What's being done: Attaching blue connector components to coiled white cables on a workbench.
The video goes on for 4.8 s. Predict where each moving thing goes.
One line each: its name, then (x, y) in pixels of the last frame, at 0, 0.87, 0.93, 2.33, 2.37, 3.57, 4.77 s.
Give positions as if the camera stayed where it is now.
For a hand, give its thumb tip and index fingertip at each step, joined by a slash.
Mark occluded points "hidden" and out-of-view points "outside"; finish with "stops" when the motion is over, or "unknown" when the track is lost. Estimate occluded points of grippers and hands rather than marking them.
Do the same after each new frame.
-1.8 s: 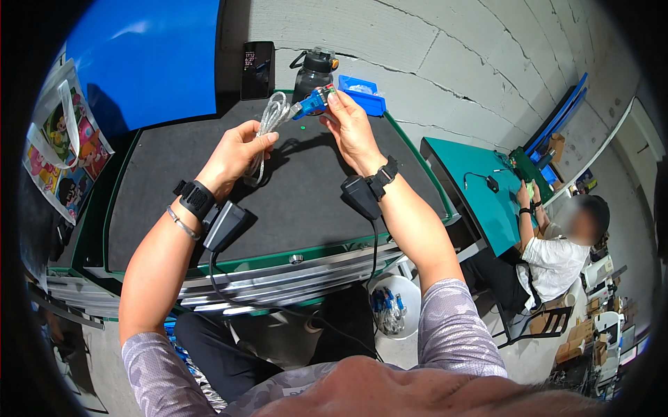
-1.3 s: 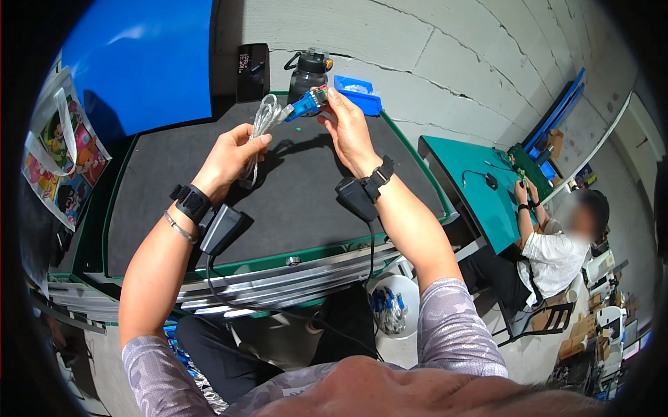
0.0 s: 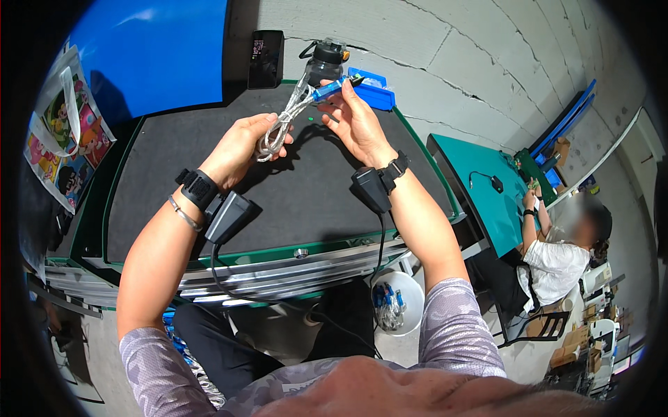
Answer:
coiled white cable with blue connector: (294, 111) (315, 123) (316, 123) (311, 119) (311, 119) (308, 117) (302, 141)
left hand: (275, 115)/(289, 128) (296, 159)/(298, 146) (296, 159)/(298, 147) (295, 162)/(294, 138) (295, 162)/(294, 138) (286, 156)/(286, 132) (291, 128)/(300, 141)
right hand: (350, 82)/(323, 84) (341, 83)/(330, 100) (342, 83)/(331, 100) (324, 103)/(315, 95) (324, 102)/(315, 96) (323, 97)/(314, 103) (308, 113)/(300, 117)

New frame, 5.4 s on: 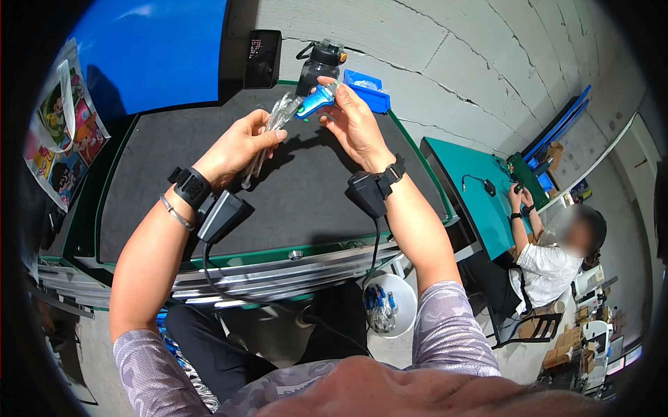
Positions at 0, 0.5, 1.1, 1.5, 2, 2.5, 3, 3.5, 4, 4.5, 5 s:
right hand: (342, 86)/(321, 81) (344, 85)/(317, 78) (339, 89)/(314, 80) (306, 110)/(304, 91) (305, 111)/(307, 94) (308, 108)/(304, 105) (301, 118)/(300, 109) (304, 113)/(303, 98) (299, 120)/(307, 94) (296, 123)/(306, 90) (338, 88)/(314, 94)

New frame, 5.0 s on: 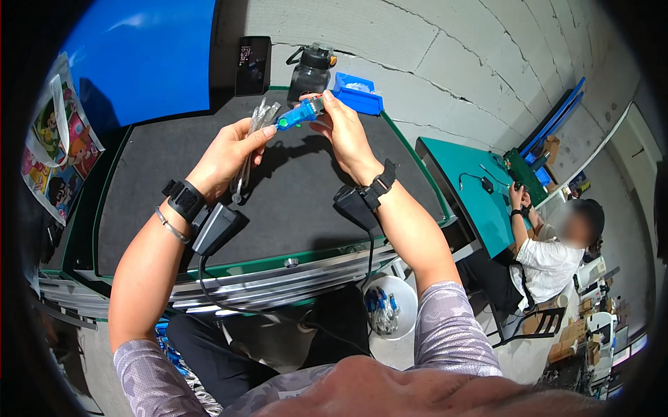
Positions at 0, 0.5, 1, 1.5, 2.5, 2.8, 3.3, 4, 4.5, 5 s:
coiled white cable with blue connector: (263, 125) (258, 125) (256, 124) (259, 123) (264, 137) (263, 137) (264, 140) (276, 139) (281, 144) (284, 146)
left hand: (275, 128)/(267, 142) (269, 125)/(261, 140) (267, 124)/(259, 139) (269, 121)/(264, 136) (275, 132)/(272, 154) (273, 132)/(272, 154) (276, 136)/(274, 156) (278, 161)/(282, 161) (282, 169)/(285, 167) (283, 176)/(288, 169)
right hand: (328, 93)/(304, 99) (331, 90)/(301, 95) (327, 93)/(300, 89) (330, 92)/(296, 95) (317, 97)/(304, 111) (313, 101)/(302, 111) (306, 105)/(306, 98) (314, 100)/(318, 101) (314, 95)/(310, 111) (316, 92)/(311, 97)

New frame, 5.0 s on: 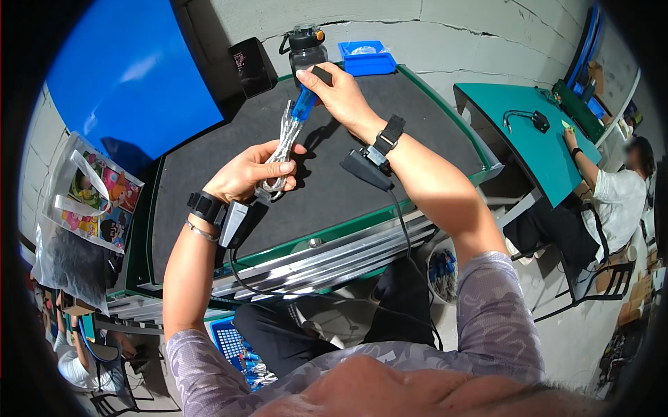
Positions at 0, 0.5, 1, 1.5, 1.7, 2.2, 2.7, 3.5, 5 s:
coiled white cable with blue connector: (289, 133) (284, 130) (289, 130) (283, 130) (284, 128) (275, 123) (142, 242) (254, 380) hidden
left hand: (292, 162)/(301, 153) (287, 148)/(295, 153) (290, 149)/(296, 158) (286, 142)/(288, 156) (275, 130)/(284, 153) (265, 125)/(274, 147) (136, 250)/(159, 248) (256, 375)/(264, 375) (266, 338)/(266, 337)
right hand: (301, 74)/(305, 78) (320, 61)/(306, 81) (321, 58)/(301, 82) (322, 59)/(300, 83) (321, 59)/(299, 84) (329, 57)/(310, 85) (336, 58)/(318, 76) (347, 58)/(333, 72) (344, 60)/(335, 75)

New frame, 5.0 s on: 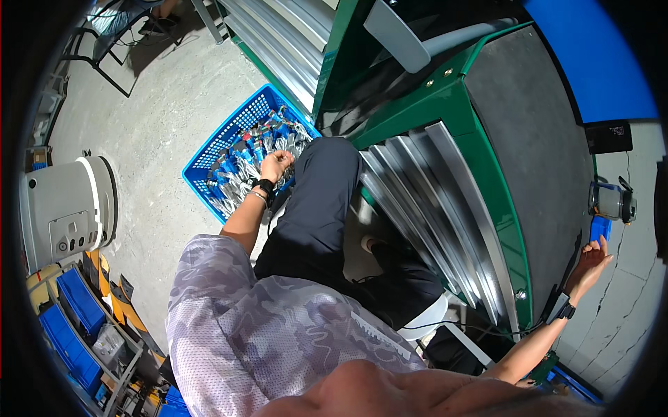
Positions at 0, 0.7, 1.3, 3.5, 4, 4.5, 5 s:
coiled white cable with blue connector: hidden hidden hidden (397, 299) (452, 351) (598, 319) (605, 220)
left hand: (290, 160)/(290, 159) (282, 173)/(280, 162) (279, 167)/(283, 166) (566, 247)/(567, 214) (571, 244)/(577, 230) (609, 231)/(593, 230) (600, 210)/(586, 214)
right hand: (612, 256)/(601, 235) (611, 255)/(600, 234) (611, 255)/(605, 234) (394, 302)/(391, 305) (443, 350)/(447, 344) (586, 318)/(589, 300) (609, 230)/(598, 208)

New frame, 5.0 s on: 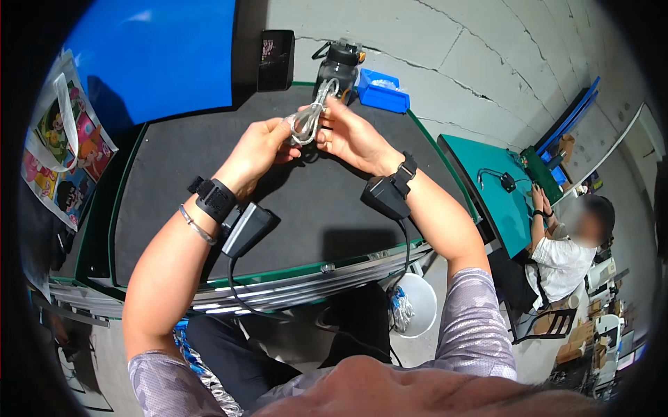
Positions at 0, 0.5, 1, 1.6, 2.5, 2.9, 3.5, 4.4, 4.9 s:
coiled white cable with blue connector: (317, 106) (321, 113) (325, 119) (308, 126) (298, 132) (294, 132) (287, 132) (290, 130) (290, 123)
left hand: (295, 119)/(305, 133) (298, 117)/(310, 140) (306, 149)/(293, 147) (307, 142)/(295, 154) (293, 151)/(283, 153) (294, 151)/(279, 152) (294, 141)/(280, 153) (303, 148)/(291, 150) (301, 139)/(294, 141)
right hand: (328, 103)/(302, 114) (324, 116)/(306, 111) (322, 123)/(305, 110) (349, 94)/(316, 100) (353, 91)/(329, 96) (349, 94)/(332, 89) (346, 98)/(328, 85) (349, 95)/(326, 89) (355, 90)/(325, 94)

